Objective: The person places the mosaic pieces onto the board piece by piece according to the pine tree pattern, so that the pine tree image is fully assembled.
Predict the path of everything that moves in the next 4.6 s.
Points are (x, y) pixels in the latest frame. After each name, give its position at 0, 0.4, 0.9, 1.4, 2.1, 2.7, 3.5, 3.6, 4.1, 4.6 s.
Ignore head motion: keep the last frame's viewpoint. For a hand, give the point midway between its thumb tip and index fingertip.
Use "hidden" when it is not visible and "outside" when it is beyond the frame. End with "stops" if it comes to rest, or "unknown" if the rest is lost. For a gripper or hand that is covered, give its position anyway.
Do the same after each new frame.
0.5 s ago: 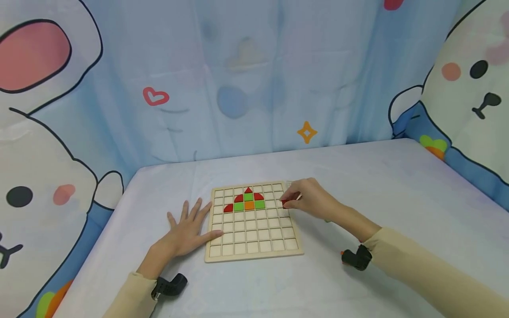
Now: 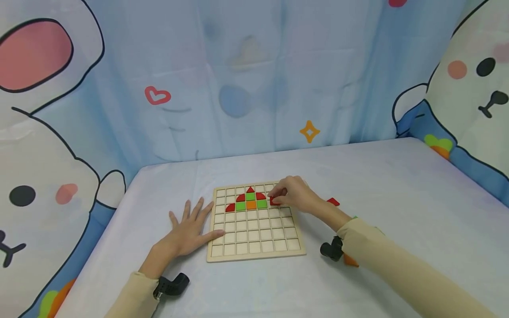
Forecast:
right hand: (286, 198) (284, 198) (282, 198) (282, 199) (284, 200) (307, 223) (347, 213) (348, 209) (343, 202) (342, 203)

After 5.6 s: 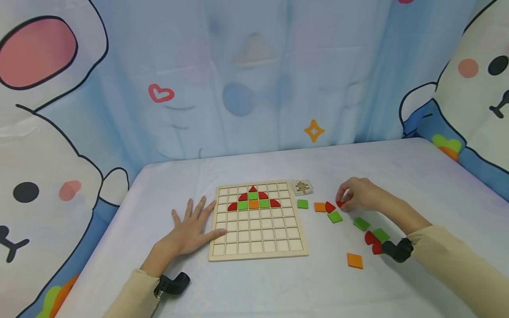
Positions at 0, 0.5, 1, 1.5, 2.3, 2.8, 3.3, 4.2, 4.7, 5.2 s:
red quarter-circle mosaic piece: (340, 203) (344, 204) (316, 203) (266, 213) (243, 215) stops
right hand: (352, 206) (354, 207) (324, 207) (278, 211) (257, 211) (257, 211) (255, 212) (257, 212) (284, 214) (342, 221)

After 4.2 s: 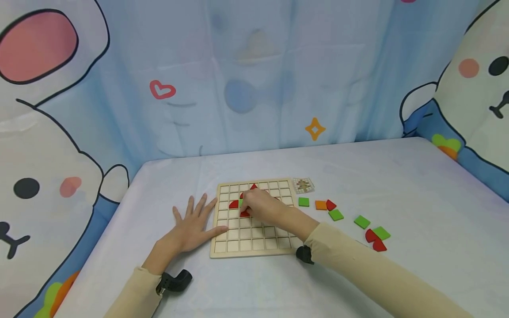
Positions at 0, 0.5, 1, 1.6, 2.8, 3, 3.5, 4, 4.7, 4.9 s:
green square mosaic piece: (362, 222) (362, 222) (361, 221) (361, 221) (361, 220) (358, 219) (315, 210) (264, 209) (255, 212) (255, 212)
right hand: (258, 210) (286, 212) (343, 219) (368, 220) (370, 220) (366, 219) (324, 209) (276, 206) (268, 207) (268, 208)

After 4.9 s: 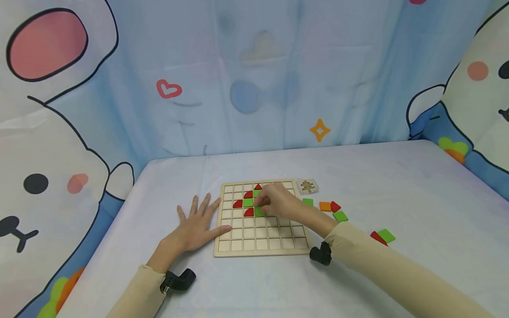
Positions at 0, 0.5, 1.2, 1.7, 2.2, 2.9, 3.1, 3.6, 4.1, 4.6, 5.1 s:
red quarter-circle mosaic piece: (336, 207) (336, 207) (336, 207) (336, 207) (335, 207) (334, 207) (333, 206) (333, 207) (335, 205) (336, 206) (324, 205)
right hand: (272, 208) (271, 208) (271, 209) (277, 208) (321, 200) (341, 208) (340, 207) (341, 208) (343, 209) (342, 209) (333, 208)

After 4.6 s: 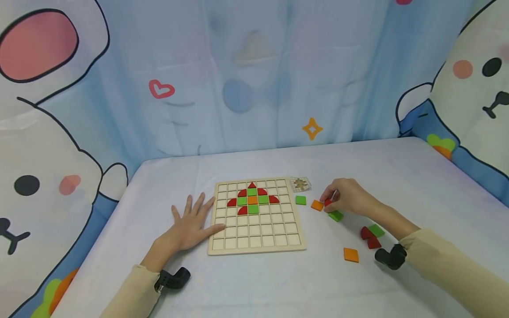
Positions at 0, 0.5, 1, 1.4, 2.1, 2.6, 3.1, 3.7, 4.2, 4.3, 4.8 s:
red quarter-circle mosaic piece: (328, 202) (317, 202) (294, 208) (290, 215) (271, 205) (265, 209) stops
right hand: (334, 206) (326, 205) (305, 211) (299, 218) (282, 207) (276, 203) (275, 204) (274, 204) (274, 205) (274, 205) (287, 215)

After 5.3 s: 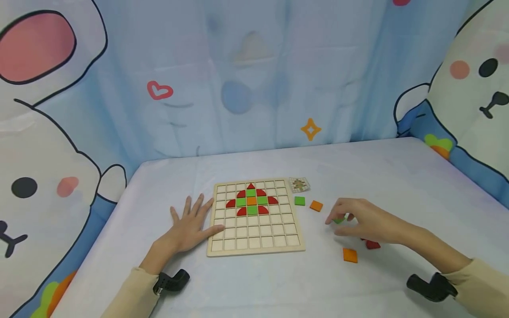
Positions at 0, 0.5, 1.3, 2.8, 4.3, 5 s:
red quarter-circle mosaic piece: (364, 232) (364, 232) (361, 230) (241, 218) (229, 224) (229, 224)
right hand: (341, 227) (369, 231) (367, 228) (255, 216) (242, 219) (245, 220)

